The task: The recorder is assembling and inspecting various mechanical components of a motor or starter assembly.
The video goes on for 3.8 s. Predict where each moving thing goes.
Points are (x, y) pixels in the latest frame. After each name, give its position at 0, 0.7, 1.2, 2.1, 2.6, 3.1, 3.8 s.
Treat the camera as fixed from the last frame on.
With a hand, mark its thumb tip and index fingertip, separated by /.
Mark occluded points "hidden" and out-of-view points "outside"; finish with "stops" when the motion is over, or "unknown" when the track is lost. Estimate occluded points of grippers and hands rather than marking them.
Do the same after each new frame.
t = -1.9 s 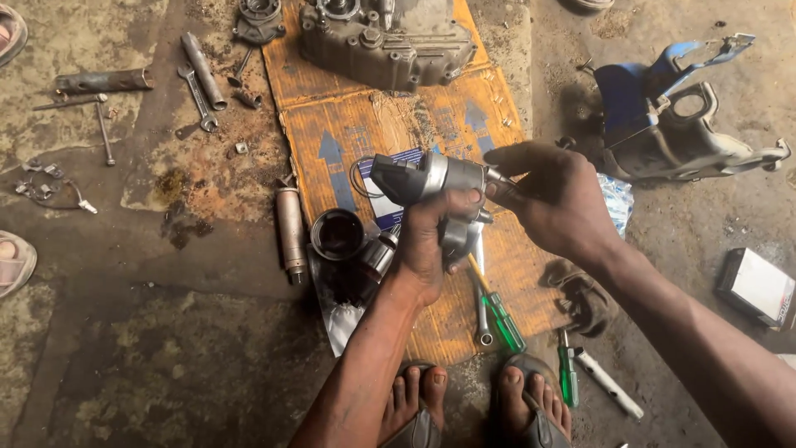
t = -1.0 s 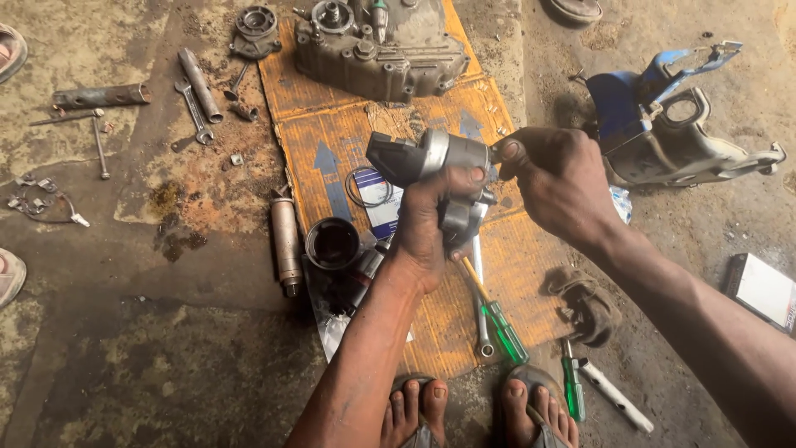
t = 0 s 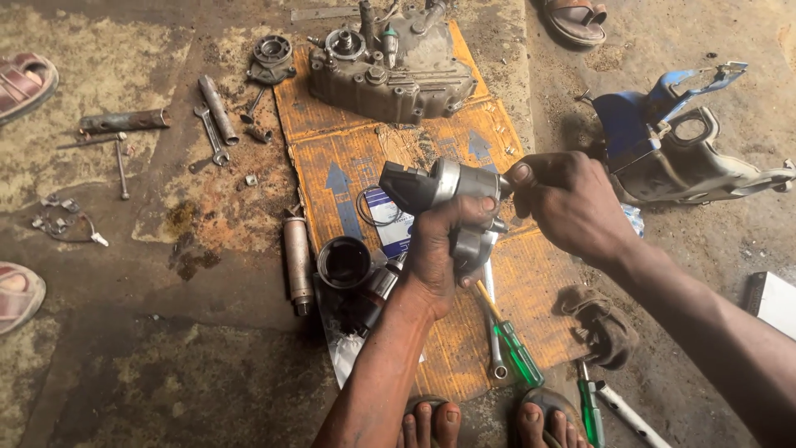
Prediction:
black and silver starter motor: (445, 197) (428, 209) (421, 211) (425, 230) (430, 239) (430, 245) (424, 253)
metal T-handle socket wrench: (511, 183) (499, 202) (488, 201) (488, 217) (490, 225) (489, 234) (483, 231)
left hand: (481, 201)/(485, 218) (455, 228)/(463, 232) (450, 238)/(461, 237) (453, 262)/(464, 253) (454, 273)/(465, 242) (452, 286)/(465, 230) (453, 284)/(462, 265)
right hand: (514, 173)/(519, 200) (500, 186)/(490, 211) (508, 209)/(491, 191) (486, 227)/(490, 228) (486, 236)/(484, 238) (495, 238)/(493, 244) (498, 247)/(489, 227)

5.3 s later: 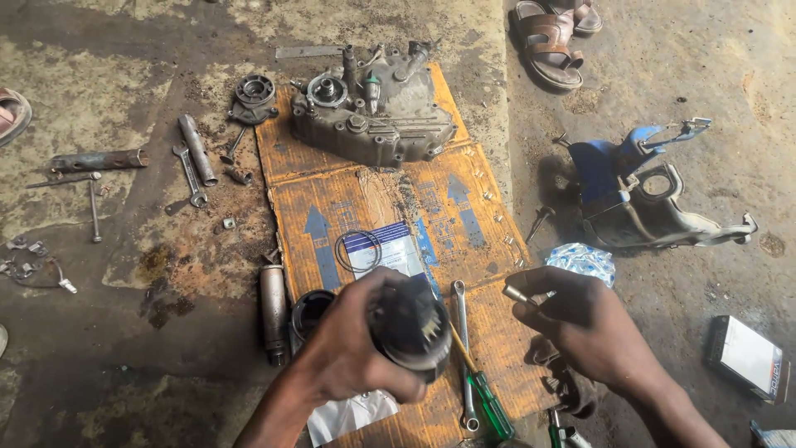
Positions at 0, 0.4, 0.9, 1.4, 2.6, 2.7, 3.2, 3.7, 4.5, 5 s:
black and silver starter motor: (405, 324) (456, 361) (475, 395) (470, 365) (436, 328) (435, 327) (430, 332) (429, 325) (430, 328) (433, 334)
metal T-handle socket wrench: (530, 299) (506, 301) (527, 326) (494, 324) (451, 282) (446, 282) (456, 292) (463, 291) (454, 298) (459, 307)
left hand: (413, 378)/(416, 295) (444, 413)/(427, 289) (465, 427)/(442, 334) (478, 404)/(441, 324) (391, 276)/(420, 279) (389, 277)/(411, 287) (393, 273)/(410, 289) (418, 273)/(411, 271) (416, 285)/(409, 280) (420, 291)/(414, 284)
right hand: (515, 305)/(514, 289) (516, 296)/(520, 278) (530, 325)/(542, 299) (515, 311)/(510, 299) (470, 268)/(481, 264) (463, 268)/(473, 266) (472, 291)/(477, 249) (481, 259)/(476, 254) (497, 295)/(469, 284) (491, 297)/(464, 286)

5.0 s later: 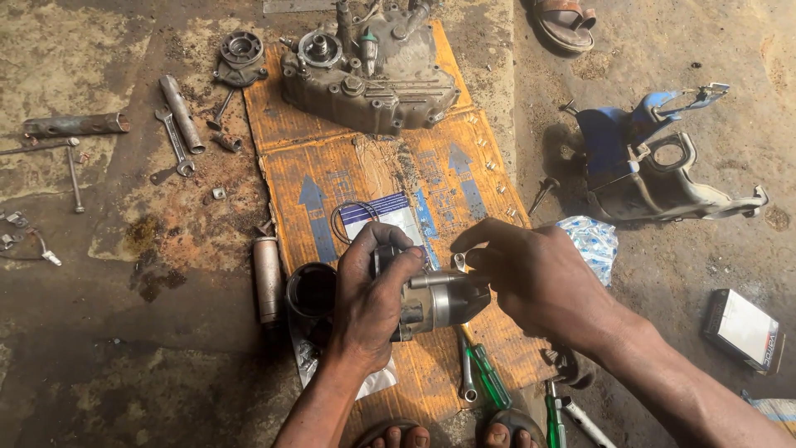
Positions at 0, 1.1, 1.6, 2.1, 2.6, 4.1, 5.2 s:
metal T-handle socket wrench: (455, 276) (463, 286) (456, 291) (461, 295) (450, 307) stops
left hand: (415, 260)/(409, 253) (419, 267)/(415, 262) (415, 274)/(411, 269) (420, 286)/(413, 277) (412, 285)/(407, 278) (412, 292)/(408, 290) (417, 289)/(414, 284)
right hand: (489, 266)/(461, 255) (494, 280)/(465, 271) (492, 298)/(468, 284) (478, 312)/(471, 302) (465, 304)/(454, 311) (488, 307)/(458, 297) (482, 310)/(467, 303)

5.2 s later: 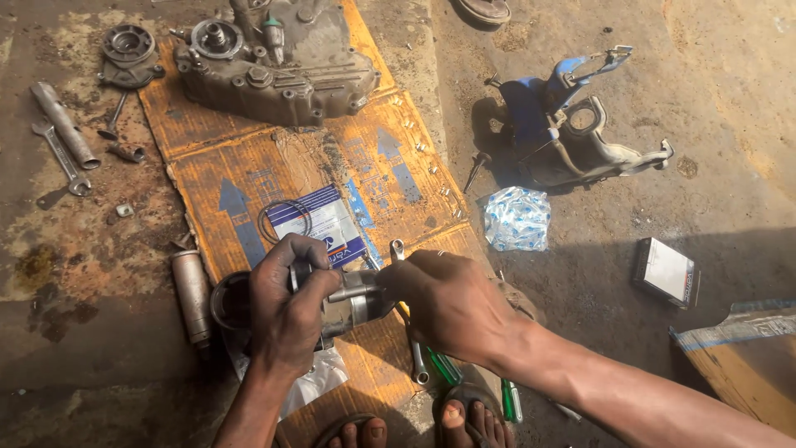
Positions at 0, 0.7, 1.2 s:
metal T-handle socket wrench: (371, 289) (405, 259) (382, 264)
left hand: (333, 278)/(329, 273) (307, 255)/(324, 280) (299, 260)/(321, 285)
right hand: (402, 290)/(385, 285) (431, 255)/(418, 256) (415, 268)/(397, 258)

